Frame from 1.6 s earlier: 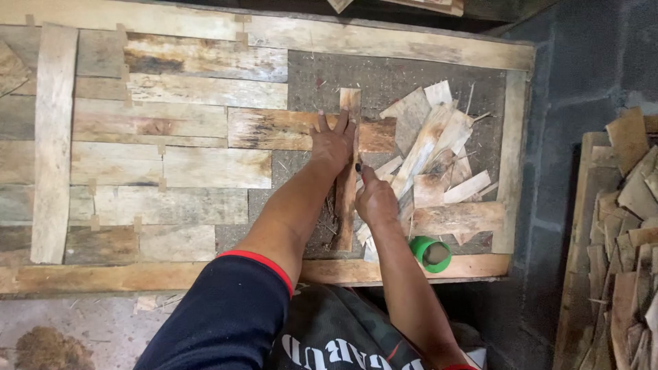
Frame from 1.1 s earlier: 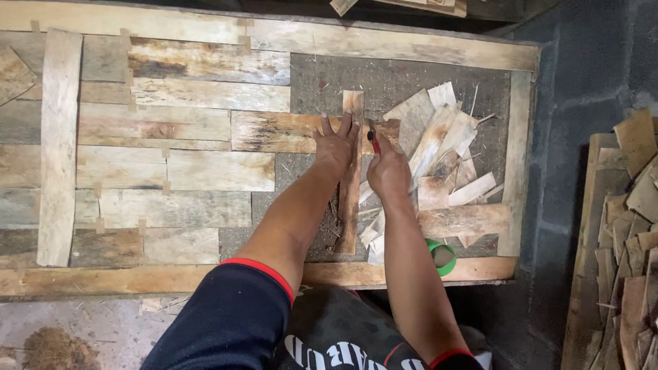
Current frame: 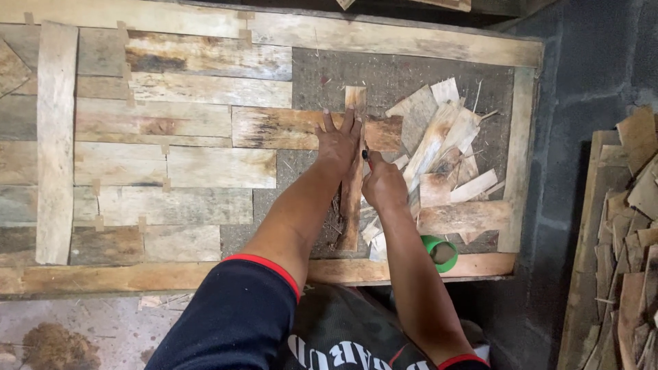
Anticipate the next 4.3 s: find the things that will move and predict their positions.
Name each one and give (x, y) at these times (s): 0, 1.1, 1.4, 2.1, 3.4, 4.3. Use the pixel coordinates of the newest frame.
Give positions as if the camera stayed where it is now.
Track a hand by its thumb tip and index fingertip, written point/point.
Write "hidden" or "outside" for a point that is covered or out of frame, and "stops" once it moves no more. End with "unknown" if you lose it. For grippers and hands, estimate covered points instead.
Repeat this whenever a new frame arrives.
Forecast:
red utility knife: (366, 155) (370, 134) (367, 133) (367, 162) (400, 186) (453, 205)
long reddish-brown wood strip: (353, 175) (353, 174) (352, 175) (354, 175) (388, 153) (459, 159)
left hand: (345, 158)/(357, 117) (346, 153)/(357, 119) (347, 156)/(358, 119) (345, 157)/(359, 119) (352, 138)/(343, 105) (343, 148)/(358, 126)
right hand: (374, 171)/(372, 157) (374, 147)/(375, 125) (375, 148)/(372, 127) (377, 183)/(373, 162) (371, 203)/(379, 200) (402, 164)/(422, 142)

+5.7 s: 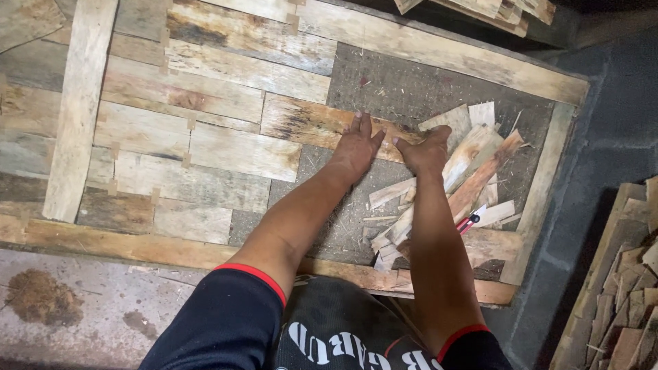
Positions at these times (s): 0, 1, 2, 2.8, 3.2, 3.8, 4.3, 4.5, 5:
red utility knife: (468, 222) (468, 222) hidden (468, 220) (492, 211) (405, 148) (403, 146) stops
small brown veneer offcut: (413, 144) (404, 135) (424, 203) (429, 200) stops
left hand: (361, 147)/(381, 128) (368, 149)/(381, 127) (361, 153)/(386, 130) (367, 141)/(389, 125) (363, 147)/(389, 125) (375, 144)/(387, 125) stops
right hand: (394, 140)/(435, 131) (400, 133)/(428, 120) (451, 196)/(467, 190) (454, 224)/(475, 228) (475, 220)/(492, 219) (407, 163)/(412, 139) (404, 161)/(411, 138) stops

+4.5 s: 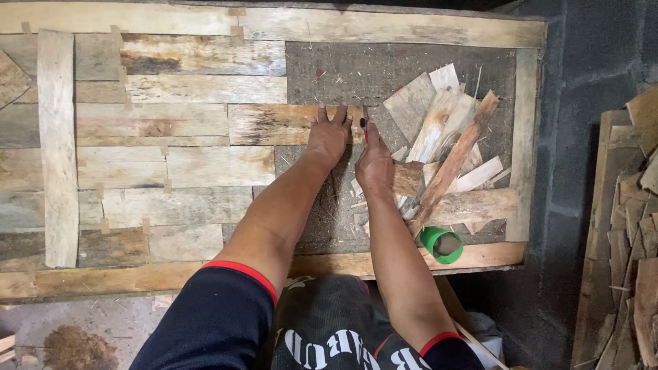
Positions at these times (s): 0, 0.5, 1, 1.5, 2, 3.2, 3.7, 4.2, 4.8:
red utility knife: (365, 131) (365, 127) (363, 151) (372, 142) (362, 127) (353, 217) (339, 230) (349, 235) (349, 235)
left hand: (341, 137)/(348, 115) (341, 140)/(350, 115) (345, 134)/(349, 115) (333, 141)/(347, 114) (339, 136)/(345, 114) (326, 131)/(336, 105) (279, 173)/(255, 142) (265, 179)/(240, 148) (257, 176)/(239, 148)
right hand: (371, 145)/(372, 121) (373, 141)/(370, 122) (370, 168)/(369, 146) (374, 155)/(376, 136) (367, 139)/(368, 118) (355, 229)/(361, 210) (342, 246)/(352, 225) (346, 185)/(348, 162) (350, 164)/(355, 133)

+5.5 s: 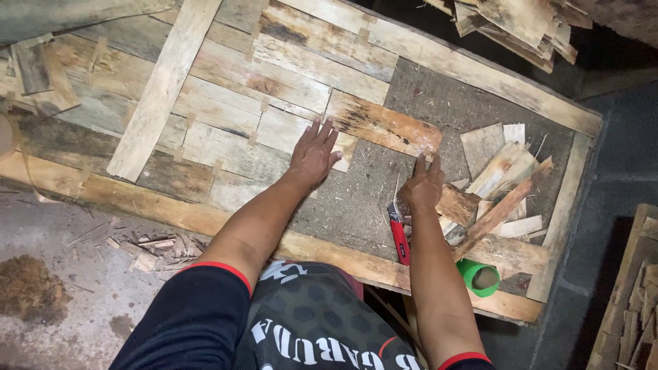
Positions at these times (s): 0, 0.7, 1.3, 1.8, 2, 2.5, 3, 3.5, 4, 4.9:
red utility knife: (399, 235) (406, 223) (401, 242) (407, 248) (398, 241) (413, 256) (413, 256) (413, 256) (413, 256) (392, 235)
small brown veneer offcut: (458, 205) (458, 205) (458, 205) (458, 205) (458, 205) (458, 205) (459, 207) (438, 198) (504, 170) (226, 217)
left hand: (341, 153)/(336, 127) (300, 228)/(292, 195) (296, 239)/(296, 205) (289, 228)/(296, 213) (294, 227)/(299, 216) (298, 229)/(305, 218) (300, 236)/(308, 222) (301, 237)/(308, 221) (329, 236)/(319, 224) (235, 238)/(228, 230)
right hand: (412, 181)/(424, 155) (405, 233)/(419, 220) (403, 255)/(409, 251) (407, 260)/(414, 253) (403, 257)/(407, 246) (481, 226)/(489, 203) (478, 212)/(476, 206) (458, 203)/(455, 197) (493, 192)/(500, 182) (393, 248)/(402, 243)

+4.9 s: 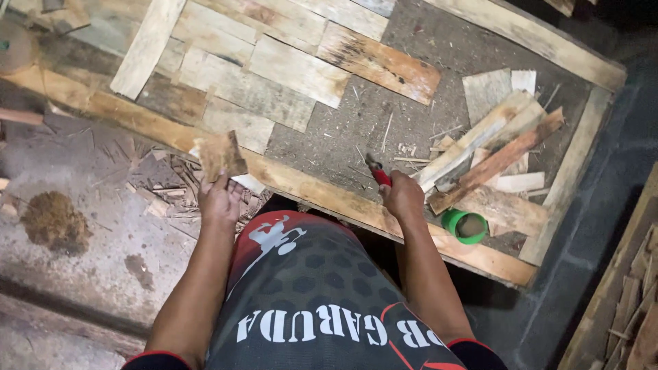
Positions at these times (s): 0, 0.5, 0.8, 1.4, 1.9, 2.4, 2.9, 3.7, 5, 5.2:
red utility knife: (379, 175) (330, 145) stops
long reddish-brown wood strip: (498, 161) (498, 161) (498, 161) (498, 161) (498, 158) (503, 161) (502, 158) (502, 153) (491, 126) (478, 145)
small brown veneer offcut: (220, 156) (178, 197) (186, 201) hidden hidden hidden hidden hidden hidden hidden
long pale wood strip: (473, 142) (473, 142) (473, 142) (473, 142) (473, 142) (473, 142) (473, 142) (473, 142) (477, 125) (467, 139)
left hand: (225, 172)/(219, 165) (189, 206)/(181, 202) (194, 209)/(182, 217) (166, 166)/(170, 174) (228, 149)/(194, 131) (259, 164)/(232, 139) (259, 164)/(231, 140) (257, 167)/(230, 142) stops
right hand: (380, 187)/(390, 184) (358, 140)/(369, 134) (383, 124)/(390, 122) (382, 149)/(386, 143) (410, 177)/(441, 171) (436, 186)/(474, 184) (440, 178)/(476, 185) (447, 179)/(487, 181) (439, 164)/(448, 161) (436, 168)/(437, 164)

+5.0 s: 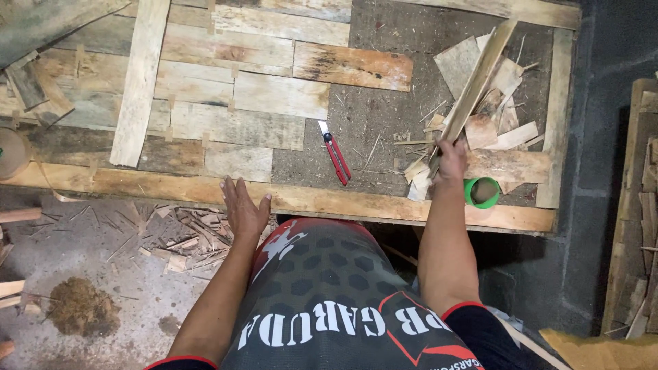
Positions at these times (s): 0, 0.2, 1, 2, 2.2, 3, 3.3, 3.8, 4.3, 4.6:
long reddish-brown wood strip: (473, 92) (466, 113) (254, 121) (107, 100) stops
long pale wood strip: (464, 92) (458, 109) (265, 115) (124, 98) stops
green plastic cup: (481, 192) (481, 192) (481, 192) (474, 185) (475, 184) (424, 66) (420, 29) (429, 24) stops
left hand: (268, 195)/(237, 177) (270, 196)/(238, 178) (268, 153)/(270, 147) (189, 128)/(156, 114) (235, 156)/(204, 137) (295, 210)/(277, 183) (296, 215)/(279, 189) (299, 215)/(283, 188) (302, 206)/(286, 179) (302, 203)/(285, 177)
right hand: (437, 141)/(443, 136) (435, 146)/(434, 141) (309, 184)/(319, 142) (461, 181)/(503, 171) (461, 183)/(502, 173) (411, 74)/(452, 41) (408, 38)/(444, 3) (414, 66)/(458, 36) (456, 153)/(503, 146) (454, 157)/(490, 151)

